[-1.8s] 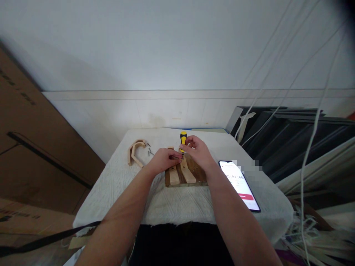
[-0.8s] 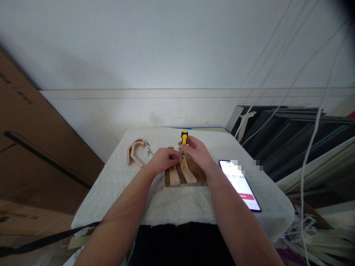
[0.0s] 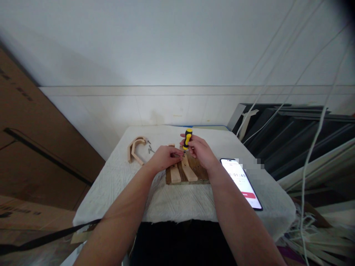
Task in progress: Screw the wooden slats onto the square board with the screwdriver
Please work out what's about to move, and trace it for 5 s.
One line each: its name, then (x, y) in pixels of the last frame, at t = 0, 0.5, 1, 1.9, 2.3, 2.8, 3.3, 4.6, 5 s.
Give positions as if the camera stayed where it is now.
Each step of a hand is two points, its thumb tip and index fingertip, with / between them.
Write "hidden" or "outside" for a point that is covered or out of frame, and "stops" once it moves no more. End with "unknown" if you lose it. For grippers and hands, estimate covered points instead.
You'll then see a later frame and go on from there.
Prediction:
right hand: (187, 143)/(181, 139) (185, 142)/(184, 141) (186, 144)/(183, 140) (182, 145)/(186, 137) (183, 145)/(187, 139) (184, 141)/(187, 134) (187, 139)/(186, 128) (189, 137)/(188, 131) (189, 137)/(187, 131)

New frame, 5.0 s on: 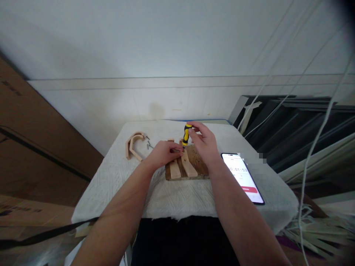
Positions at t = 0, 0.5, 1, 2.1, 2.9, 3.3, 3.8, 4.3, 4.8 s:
yellow and black screwdriver: (186, 135) (186, 134) (186, 134) (188, 135) (194, 133) (192, 130) (182, 128) (172, 137) (170, 140)
left hand: (182, 154)/(184, 151) (181, 156)/(183, 150) (181, 155)/(183, 151) (181, 155)/(184, 150) (180, 154)/(184, 151) (172, 139)/(174, 139) (143, 128)/(148, 132) (150, 144)/(148, 146) (151, 147)/(150, 146)
right hand: (189, 131)/(187, 125) (187, 132)/(188, 125) (187, 132)/(189, 125) (187, 132)/(186, 125) (197, 126)/(199, 118) (201, 123)/(203, 117) (189, 130)/(195, 126) (179, 139)/(185, 134) (176, 142)/(181, 135)

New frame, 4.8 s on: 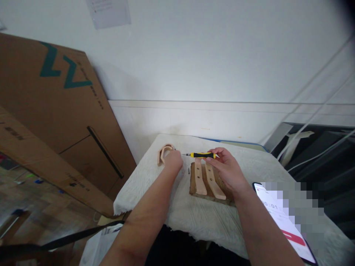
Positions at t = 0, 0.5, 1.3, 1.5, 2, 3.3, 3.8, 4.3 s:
yellow and black screwdriver: (201, 155) (216, 149) (228, 149) (228, 149) (229, 150) (224, 156) stops
small metal screw: hidden (183, 146) (213, 174) stops
left hand: (180, 158)/(179, 157) (185, 145)/(186, 143) (212, 172)/(211, 171) (213, 174)/(212, 173) (213, 177)/(212, 177) (210, 177)/(206, 177) stops
right hand: (208, 159)/(213, 154) (225, 150)/(231, 146) (240, 144)/(244, 144) (240, 145)/(244, 144) (239, 145)/(243, 143) (226, 151)/(228, 142) (222, 153)/(224, 144) (222, 154)/(224, 145)

